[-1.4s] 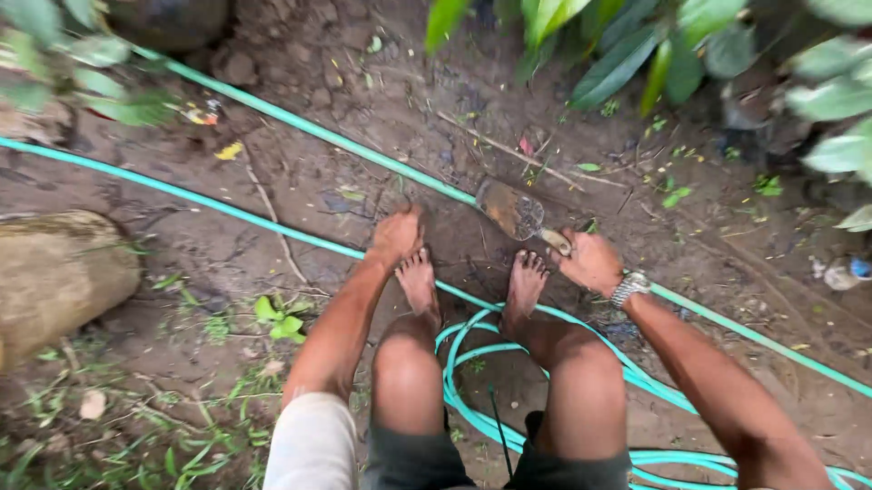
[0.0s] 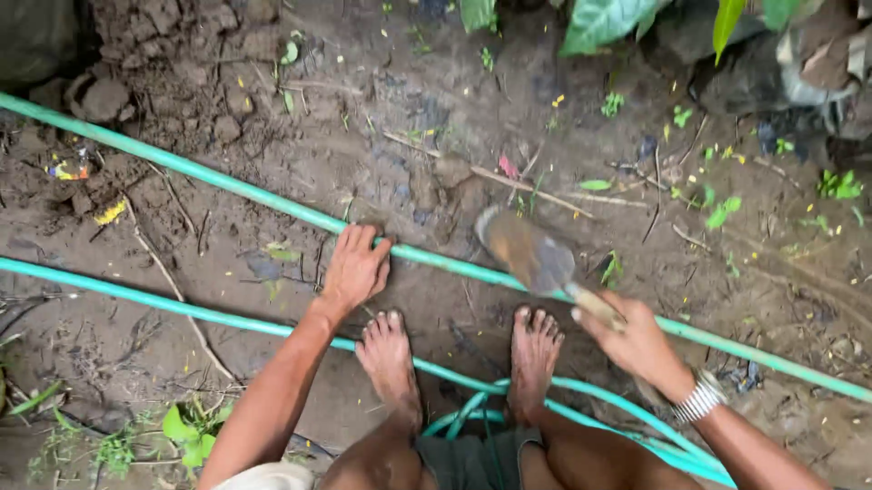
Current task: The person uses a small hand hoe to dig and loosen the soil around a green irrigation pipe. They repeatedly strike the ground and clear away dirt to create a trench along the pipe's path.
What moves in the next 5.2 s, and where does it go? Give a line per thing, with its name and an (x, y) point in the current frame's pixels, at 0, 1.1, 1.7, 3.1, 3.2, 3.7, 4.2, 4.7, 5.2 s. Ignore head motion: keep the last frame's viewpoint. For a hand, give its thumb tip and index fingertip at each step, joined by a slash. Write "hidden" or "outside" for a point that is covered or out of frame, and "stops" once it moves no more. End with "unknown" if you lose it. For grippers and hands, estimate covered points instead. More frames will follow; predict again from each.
small hand hoe with wooden handle: (559, 282) (529, 281) (537, 293) (333, 154) (340, 139) (379, 214) (422, 214) (361, 161) (368, 100)
left hand: (383, 260)/(385, 249) (384, 274)/(381, 264) (382, 279)/(379, 268) (304, 321)/(306, 308) (331, 293)/(328, 265) (362, 250)/(364, 242) (365, 260)/(371, 235) stops
right hand: (584, 315)/(589, 307) (552, 296)/(546, 301) (562, 318)/(562, 302) (281, 172)/(299, 157) (292, 156)/(302, 147) (350, 219)/(352, 230) (388, 229)/(388, 236) (306, 156)/(322, 161) (311, 98)/(329, 102)

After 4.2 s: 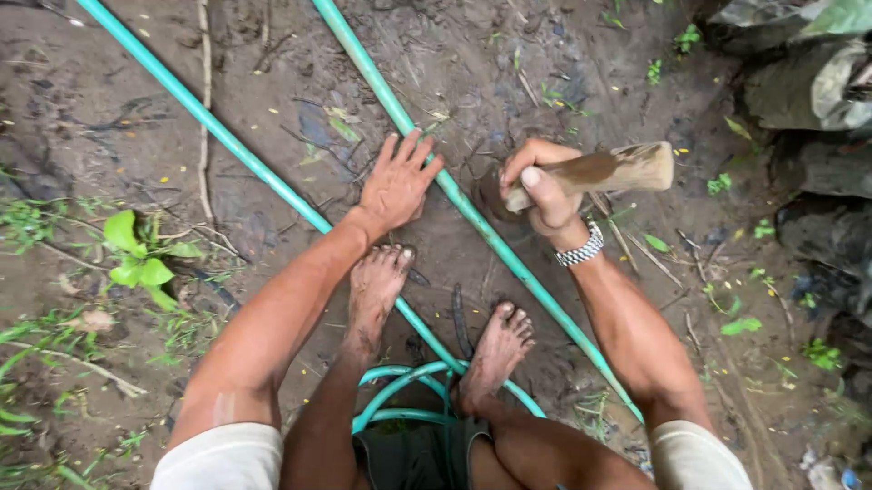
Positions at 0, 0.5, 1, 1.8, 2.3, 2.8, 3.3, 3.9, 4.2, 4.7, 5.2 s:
small hand hoe with wooden handle: (565, 177) (545, 86) (593, 30) outside (740, 54) (720, 194) (812, 248) (757, 135) (859, 215) (837, 292) (823, 336)
left hand: (419, 185)/(440, 164) (421, 187)/(439, 161) (423, 180)/(438, 158) (422, 191)/(434, 162) (415, 192)/(433, 160) (415, 197)/(433, 166) (471, 227)/(485, 212) (476, 225)/(478, 215) (476, 231)/(472, 224) (469, 241)/(467, 231) (468, 243)/(466, 232)
right hand: (527, 170)/(506, 177) (501, 43)/(503, 59) outside/(547, 5) outside outside (748, 173)/(702, 161) outside/(833, 230) (767, 104)/(743, 118) outside outside/(871, 286) outside/(860, 339)

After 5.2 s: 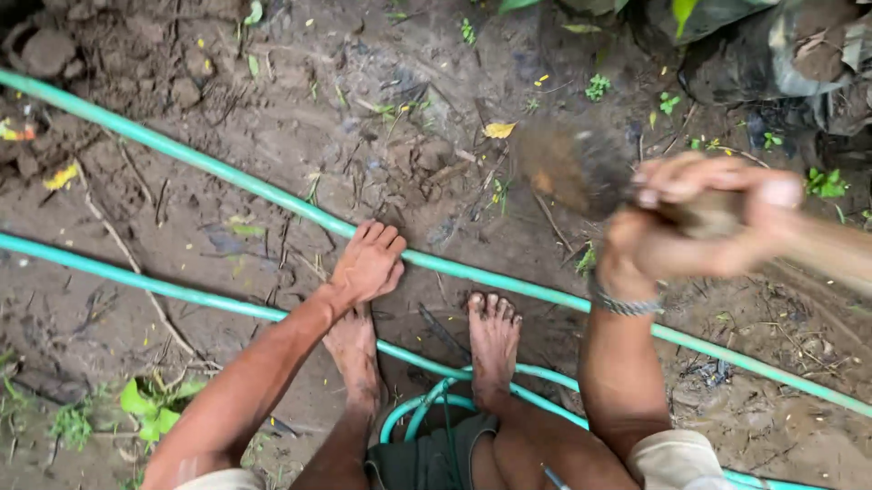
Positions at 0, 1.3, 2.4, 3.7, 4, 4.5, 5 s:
small hand hoe with wooden handle: (688, 204) (542, 295) (522, 296) (487, 204) (507, 241) (490, 233) (553, 230)
left hand: (403, 264)/(395, 255) (385, 260)/(381, 248) (380, 264)/(376, 254) (443, 227)/(429, 149) (448, 235)/(438, 163) (468, 195)/(452, 144) (474, 104)/(470, 70)
right hand: (793, 215)/(723, 190) (558, 324)/(539, 286) (524, 325)/(522, 290) (494, 232)/(494, 196) (508, 267)/(510, 236) (485, 257)/(495, 227) (548, 258)/(560, 230)

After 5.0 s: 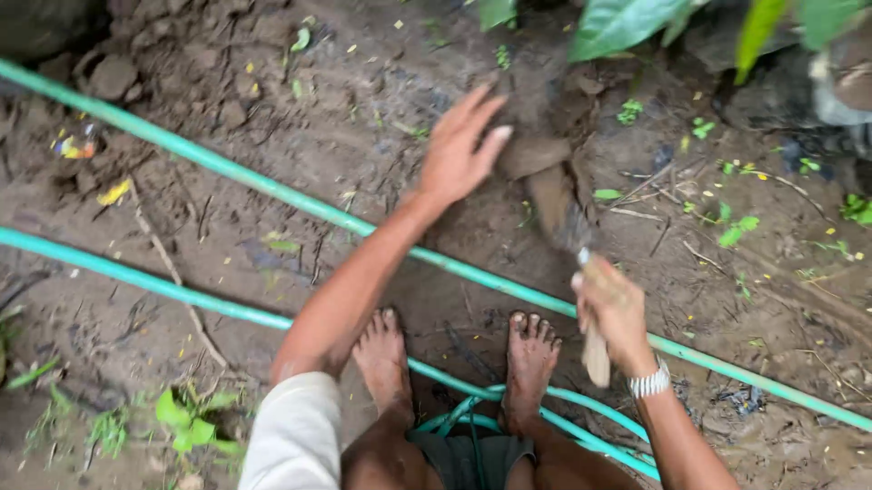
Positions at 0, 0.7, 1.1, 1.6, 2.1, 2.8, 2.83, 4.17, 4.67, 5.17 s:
small hand hoe with wooden handle: (580, 253) (525, 239) (545, 277) (531, 276) (514, 253) (519, 249) (531, 247) (621, 219) (545, 116) (371, 45)
left hand: (505, 132)/(502, 100) (449, 186)/(448, 157) (410, 197)/(408, 169) (386, 244)/(373, 248) (382, 233)/(382, 225) (386, 229)/(377, 178) (385, 229)/(378, 179) (458, 172)/(460, 124) (342, 179)/(318, 155) (351, 184)/(311, 154)
right hand: (576, 280)/(587, 252) (521, 262)/(534, 235) (545, 307)/(555, 274) (543, 301)/(538, 273) (521, 274)/(518, 245) (528, 275)/(531, 247) (535, 274)/(540, 247) (641, 231)/(610, 196) (624, 109)/(543, 90) (395, 28)/(363, 53)

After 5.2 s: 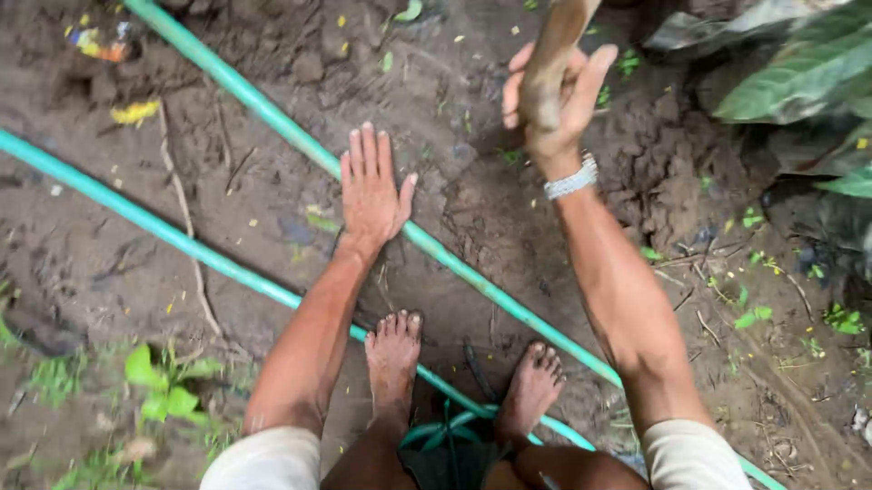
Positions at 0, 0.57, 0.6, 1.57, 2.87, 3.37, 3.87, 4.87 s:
small hand hoe with wooden handle: (545, 75) (660, 121) (650, 110) (654, 77) (691, 147) (684, 172) (738, 287) (830, 317)
left hand: (417, 184)/(386, 142) (418, 186)/(386, 143) (418, 186)/(385, 144) (415, 178)/(382, 137) (413, 182)/(381, 141) (426, 184)/(397, 144) (512, 216)/(524, 190) (671, 157)/(659, 107)
right hand: (588, 71)/(524, 76) (698, 169)/(603, 149) (671, 176)/(577, 151) (620, 56)/(636, 65) (762, 175)/(812, 141) (767, 148)/(742, 146) (851, 273)/(817, 290) outside

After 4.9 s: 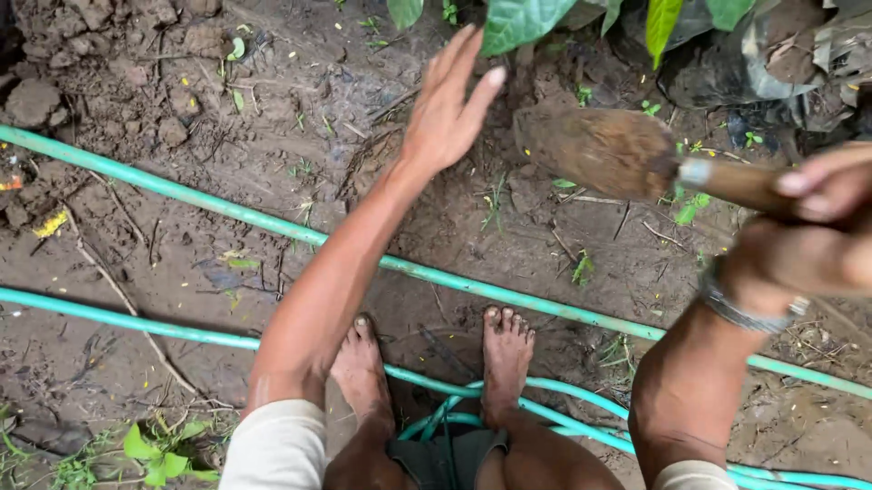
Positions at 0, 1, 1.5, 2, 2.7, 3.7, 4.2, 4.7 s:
small hand hoe with wooden handle: (695, 173) (590, 203) (557, 242) (585, 292) (572, 299) (632, 291) (606, 214) (669, 195)
left hand: (492, 73)/(475, 30) (432, 181)/(423, 150) (418, 194)/(415, 169) (405, 198)/(403, 178) (389, 194)/(388, 181) (400, 195)/(399, 178) (404, 193)/(403, 174) (410, 178)/(404, 153)
right hand: outside/(798, 200) (676, 192)/(677, 173) (574, 234)/(581, 234) (630, 282)/(628, 305) (641, 287)/(642, 310) (783, 306)/(738, 324) (708, 190)/(706, 196) (771, 175)/(708, 198)

